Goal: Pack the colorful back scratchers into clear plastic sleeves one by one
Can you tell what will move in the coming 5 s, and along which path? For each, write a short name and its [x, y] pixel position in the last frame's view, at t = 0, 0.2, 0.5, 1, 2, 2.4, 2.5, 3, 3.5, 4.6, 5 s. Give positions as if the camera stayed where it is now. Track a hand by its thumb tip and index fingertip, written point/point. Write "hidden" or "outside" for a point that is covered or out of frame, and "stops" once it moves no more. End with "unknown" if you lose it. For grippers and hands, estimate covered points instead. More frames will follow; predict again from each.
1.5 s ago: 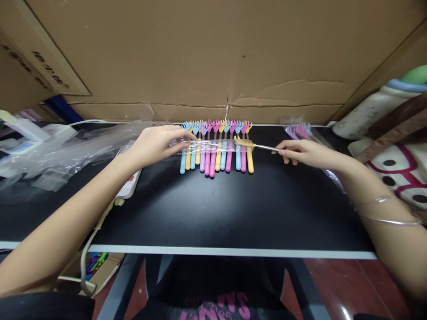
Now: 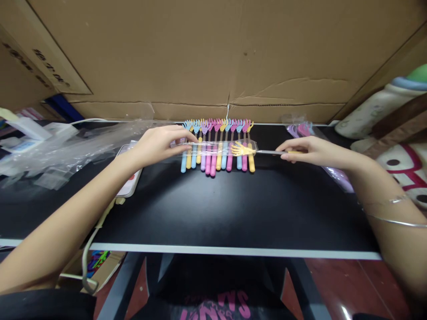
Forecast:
yellow back scratcher: [270, 152] [267, 153] [261, 153] [255, 155] [240, 160] [236, 161] [236, 162] [241, 154] [227, 160] [232, 155] [232, 155]
clear plastic sleeve: [199, 148] [203, 149] [204, 149] [202, 157] [204, 159] [204, 159] [204, 159] [197, 154] [202, 159] [211, 154] [211, 153]
left hand: [191, 146]/[194, 144] [195, 149]/[197, 146] [197, 151]/[201, 145] [203, 168]/[212, 146] [206, 167]/[215, 151] [207, 166]/[215, 153] [207, 165]/[214, 152] [202, 159]/[209, 148] [206, 165]/[216, 154] [200, 157]/[205, 148] [197, 154]/[200, 146]
right hand: [281, 159]/[275, 157] [276, 159]/[271, 158] [270, 158]/[265, 157] [265, 161]/[260, 159] [254, 165]/[255, 167] [252, 168]/[250, 165] [254, 167]/[251, 164] [266, 160]/[269, 159] [255, 165]/[256, 166] [256, 161]/[258, 159] [258, 163]/[255, 153]

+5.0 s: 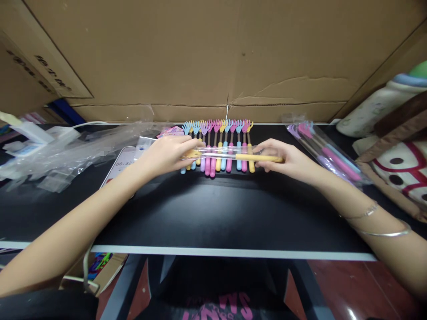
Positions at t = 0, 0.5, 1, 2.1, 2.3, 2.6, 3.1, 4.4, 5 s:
yellow back scratcher: [231, 156] [229, 145] [218, 153] [213, 154] [213, 153] [213, 153] [215, 155] [211, 143] [228, 158]
clear plastic sleeve: [210, 154] [211, 147] [213, 153] [214, 150] [214, 149] [215, 148] [216, 150] [211, 143] [226, 163]
left hand: [196, 155]/[199, 147] [191, 152]/[195, 144] [193, 157]/[200, 150] [192, 158]/[198, 146] [193, 157]/[198, 145] [195, 158]/[198, 146] [200, 164]/[200, 148] [198, 141]/[196, 139] [221, 137]/[223, 138]
right hand: [257, 163]/[254, 153] [274, 139]/[269, 136] [269, 147]/[259, 145] [263, 149]/[257, 152] [260, 156]/[254, 150] [264, 149]/[255, 148] [266, 143]/[257, 149] [264, 153]/[262, 151] [240, 200]/[237, 201]

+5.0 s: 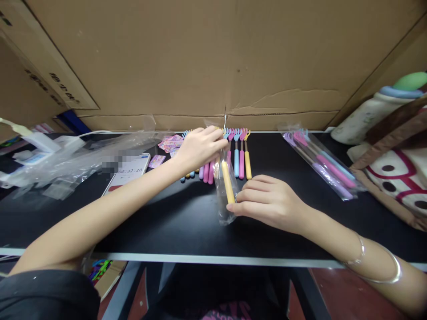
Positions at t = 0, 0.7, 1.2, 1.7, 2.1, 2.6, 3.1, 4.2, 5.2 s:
yellow back scratcher: [224, 166] [227, 170] [226, 170] [223, 171] [220, 169] [220, 169] [216, 169] stops
left hand: [219, 146]/[220, 147] [213, 166]/[225, 163] [213, 208]/[221, 201] [224, 222]/[219, 204] [226, 211]/[216, 199] [218, 194]/[219, 194] [215, 195]/[219, 193] [231, 212]/[218, 194] [223, 189]/[216, 190]
right hand: [235, 207]/[233, 208] [230, 207]/[235, 210] [234, 206]/[236, 213] [234, 206]/[236, 209] [236, 201]/[236, 204] [235, 202]/[235, 206] [234, 205]/[236, 210] [232, 192]/[237, 194] [230, 183]/[240, 183]

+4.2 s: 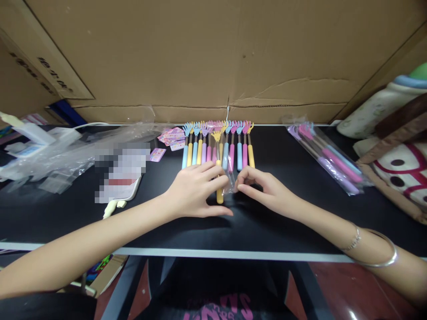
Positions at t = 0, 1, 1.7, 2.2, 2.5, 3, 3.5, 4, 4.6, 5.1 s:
yellow back scratcher: [218, 164] [220, 163] [222, 163] [224, 163] [224, 162] [225, 152] [222, 158] [224, 158] [218, 158] [212, 160]
clear plastic sleeve: [222, 162] [224, 160] [223, 160] [226, 160] [226, 158] [228, 144] [226, 152] [227, 151] [221, 151] [209, 149]
left hand: [235, 207]/[222, 188] [227, 183]/[219, 185] [230, 181]/[222, 181] [233, 183]/[220, 176] [233, 180]/[221, 173] [232, 185]/[229, 171] [233, 180]/[227, 173] [234, 181]/[228, 175] [233, 178]/[224, 174] [236, 183]/[223, 174]
right hand: [237, 186]/[241, 189] [235, 177]/[244, 177] [230, 178]/[240, 174] [234, 181]/[245, 172] [234, 182]/[242, 170] [233, 182]/[233, 169] [236, 175]/[239, 177] [238, 176]/[239, 177] [239, 174]/[234, 172] [233, 191]/[227, 170]

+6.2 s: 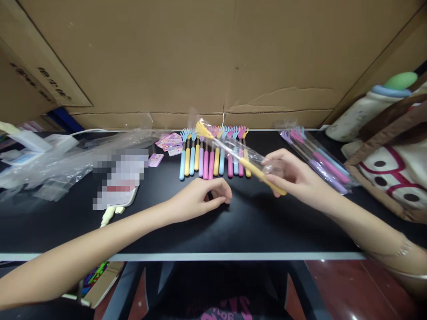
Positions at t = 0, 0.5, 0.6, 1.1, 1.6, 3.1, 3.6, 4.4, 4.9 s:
yellow back scratcher: [240, 159] [313, 155] [313, 159] [302, 163] [298, 164] [296, 159] stops
clear plastic sleeve: [239, 153] [313, 151] [313, 155] [302, 159] [298, 161] [295, 156] stops
left hand: [224, 199]/[228, 200] [220, 201]/[224, 211] [219, 200]/[222, 211] [222, 205]/[221, 208] [222, 203]/[227, 207] [221, 205]/[233, 206] [220, 204]/[232, 206] [220, 205]/[232, 205] [220, 203]/[229, 201]
right hand: [264, 177]/[265, 166] [338, 181]/[340, 169] [338, 183]/[338, 171] [324, 182]/[324, 179] [309, 179]/[312, 176] [240, 197]/[240, 201] [240, 197]/[238, 202] stops

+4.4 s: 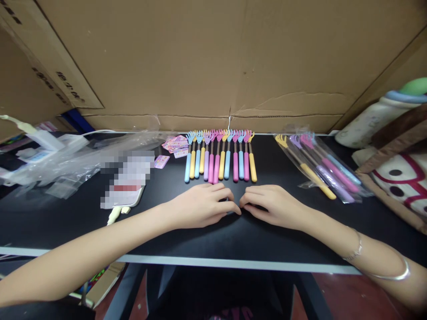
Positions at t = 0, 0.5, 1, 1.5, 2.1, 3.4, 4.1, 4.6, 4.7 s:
clear plastic sleeve: hidden hidden hidden hidden hidden [120, 144] [205, 185] [212, 176] [217, 168]
left hand: [224, 210]/[237, 211] [225, 207]/[233, 206] [224, 207]/[231, 204] [224, 206]/[231, 204] [220, 201]/[226, 200] [132, 130]/[127, 135] [234, 177]/[233, 179] [213, 166]/[210, 167] [206, 161]/[203, 162]
right hand: [246, 203]/[244, 209] [246, 204]/[243, 209] [245, 204]/[242, 209] [245, 203]/[241, 208] [245, 204]/[241, 208] [246, 202]/[242, 207] [256, 191]/[244, 188] [268, 172]/[257, 173] [273, 168]/[263, 168]

